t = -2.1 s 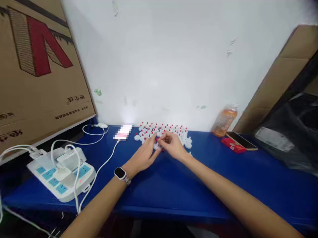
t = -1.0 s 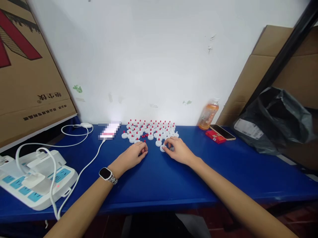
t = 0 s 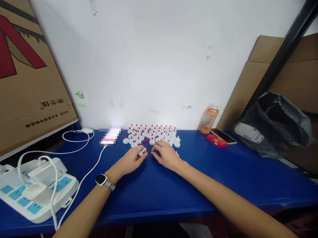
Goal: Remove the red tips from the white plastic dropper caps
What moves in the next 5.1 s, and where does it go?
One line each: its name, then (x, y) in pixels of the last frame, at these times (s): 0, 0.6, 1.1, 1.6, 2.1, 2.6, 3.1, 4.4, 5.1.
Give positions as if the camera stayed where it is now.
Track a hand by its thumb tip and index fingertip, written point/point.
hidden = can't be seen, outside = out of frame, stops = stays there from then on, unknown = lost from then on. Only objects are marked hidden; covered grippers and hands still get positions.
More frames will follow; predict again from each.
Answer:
white dropper cap: (142, 153) (148, 153) (148, 152) (152, 147) (161, 147) hidden hidden hidden hidden
white dropper cap: hidden (175, 155) (175, 155) (175, 155) (175, 155) (146, 154) (140, 153) (147, 156) (161, 141)
left hand: (148, 153)/(145, 157) (153, 154)/(152, 154) (153, 152)/(153, 146) (150, 150)/(148, 151) (158, 155)/(155, 159) (150, 155)/(149, 158) (143, 154)/(142, 158) (150, 158)/(148, 144) (162, 143)/(160, 134)
right hand: (152, 153)/(152, 154) (150, 145)/(151, 147) (149, 145)/(150, 148) (153, 142)/(151, 143) (172, 143)/(173, 144) (155, 146)/(154, 147) (147, 146)/(146, 146) (148, 150)/(148, 154) (164, 144)/(158, 140)

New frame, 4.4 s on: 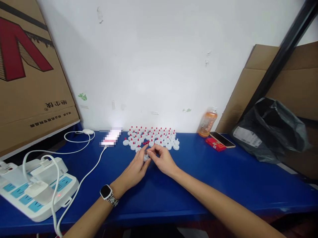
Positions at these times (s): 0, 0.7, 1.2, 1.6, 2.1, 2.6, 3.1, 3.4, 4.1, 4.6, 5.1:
white dropper cap: (147, 157) (160, 143) (157, 142) (154, 140) hidden hidden hidden hidden hidden hidden hidden
white dropper cap: hidden hidden hidden hidden hidden hidden (175, 147) (168, 154) (148, 158) stops
small red tip: hidden hidden hidden hidden hidden hidden hidden (148, 143) (150, 148) (152, 152) (149, 154)
left hand: (149, 159)/(148, 146) (162, 145)/(160, 137) (154, 159)/(157, 154) (150, 160)/(151, 161) (150, 159)/(150, 162) (150, 159)/(150, 162) (171, 154)/(172, 157) (172, 158)/(170, 153) (152, 159)/(149, 164) (153, 160)/(150, 165) (153, 161)/(153, 161)
right hand: (148, 152)/(147, 155) (163, 146)/(158, 142) (156, 142)/(156, 138) (151, 141)/(152, 138) (153, 138)/(153, 140) (155, 136)/(155, 134) (177, 147)/(176, 144) (171, 151)/(170, 152) (152, 149)/(152, 149) (152, 152)/(154, 152) (149, 153)/(154, 157)

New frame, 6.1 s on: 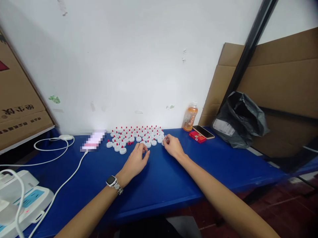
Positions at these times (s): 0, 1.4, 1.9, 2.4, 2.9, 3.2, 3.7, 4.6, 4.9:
white dropper cap: (163, 142) (126, 157) (127, 159) (124, 159) (129, 146) (130, 142) (135, 145) (136, 143) hidden
left hand: (149, 151)/(147, 152) (133, 158)/(130, 146) (133, 160)/(130, 146) (133, 159)/(129, 143) (134, 159)/(133, 153) (134, 159)/(133, 155) (134, 159)/(134, 156) (134, 144)/(134, 141) (130, 154)/(131, 155)
right hand: (166, 141)/(166, 140) (130, 146)/(131, 148) (130, 151)/(131, 154) (129, 152)/(131, 154) (134, 143)/(133, 145) (134, 138)/(134, 140) (138, 140)/(137, 143) (147, 131)/(147, 133) (130, 139)/(130, 141)

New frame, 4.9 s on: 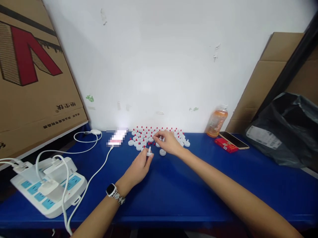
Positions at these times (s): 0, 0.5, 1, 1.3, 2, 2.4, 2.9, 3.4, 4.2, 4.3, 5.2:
white dropper cap: (150, 153) (149, 154) (150, 155) (151, 156) (151, 157) (153, 155) (156, 148) (160, 146) (160, 146) (160, 146) hidden
white dropper cap: hidden hidden hidden hidden hidden hidden hidden hidden (183, 141) (182, 143) (149, 156)
small red tip: hidden (152, 139) (153, 145) (154, 147) (151, 151) (154, 149) (156, 143) (159, 142) hidden hidden hidden
left hand: (154, 154)/(153, 155) (151, 156)/(150, 158) (153, 157)/(153, 158) (154, 158)/(153, 160) (154, 158)/(155, 158) (156, 159)/(154, 150) (156, 163)/(155, 163) (156, 160)/(155, 162) (184, 154)/(181, 158) (183, 154)/(182, 158) (154, 157)/(152, 159)
right hand: (153, 139)/(153, 141) (153, 141)/(154, 141) (155, 145)/(153, 147) (153, 144)/(155, 150) (152, 146)/(156, 155) (156, 147)/(157, 150) (157, 144)/(156, 147) (169, 138)/(168, 139) (183, 142)/(183, 139) (184, 141)/(182, 140) (152, 143)/(152, 142)

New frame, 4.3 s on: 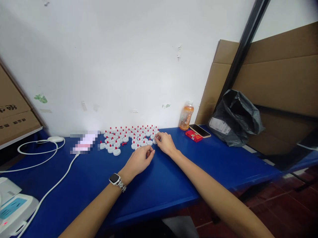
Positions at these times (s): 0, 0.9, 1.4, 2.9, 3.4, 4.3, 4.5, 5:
white dropper cap: (155, 141) (121, 159) (121, 159) (123, 161) (121, 164) (126, 141) (127, 141) (129, 140)
left hand: (154, 151)/(153, 156) (124, 160)/(123, 162) (125, 160)/(124, 161) (126, 163)/(128, 159) (125, 163)/(127, 162) (127, 163)/(127, 164) stops
right hand: (156, 138)/(156, 138) (126, 144)/(126, 144) (124, 144)/(126, 144) (117, 154)/(122, 156) (117, 156)/(124, 158) (128, 139)/(127, 141) (131, 138)/(129, 140) (129, 135)/(128, 133)

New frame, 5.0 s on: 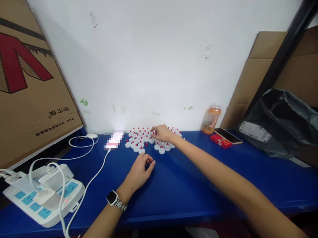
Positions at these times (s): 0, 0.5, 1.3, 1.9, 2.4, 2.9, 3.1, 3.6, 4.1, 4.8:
white dropper cap: hidden (184, 141) (147, 153) (146, 155) (151, 158) (150, 160) (149, 156) (151, 144) (155, 143) (155, 143)
small red tip: hidden hidden (149, 139) (149, 140) (154, 152) (151, 154) (150, 152) (151, 140) (155, 139) (155, 139)
left hand: (154, 161)/(153, 164) (183, 151)/(182, 153) (150, 154)/(148, 159) (150, 155)/(149, 158) (155, 161)/(155, 155) (154, 161)/(151, 148) (154, 159)/(147, 145) (155, 161)/(155, 163) (168, 158)/(166, 162) (177, 153)/(176, 151)
right hand: (153, 135)/(151, 133) (186, 141)/(185, 139) (151, 142)/(150, 143) (150, 141)/(149, 141) (153, 151)/(152, 153) (150, 155)/(151, 157) (151, 150)/(151, 153) (152, 141)/(150, 143) (183, 139)/(181, 140) (180, 138)/(179, 138)

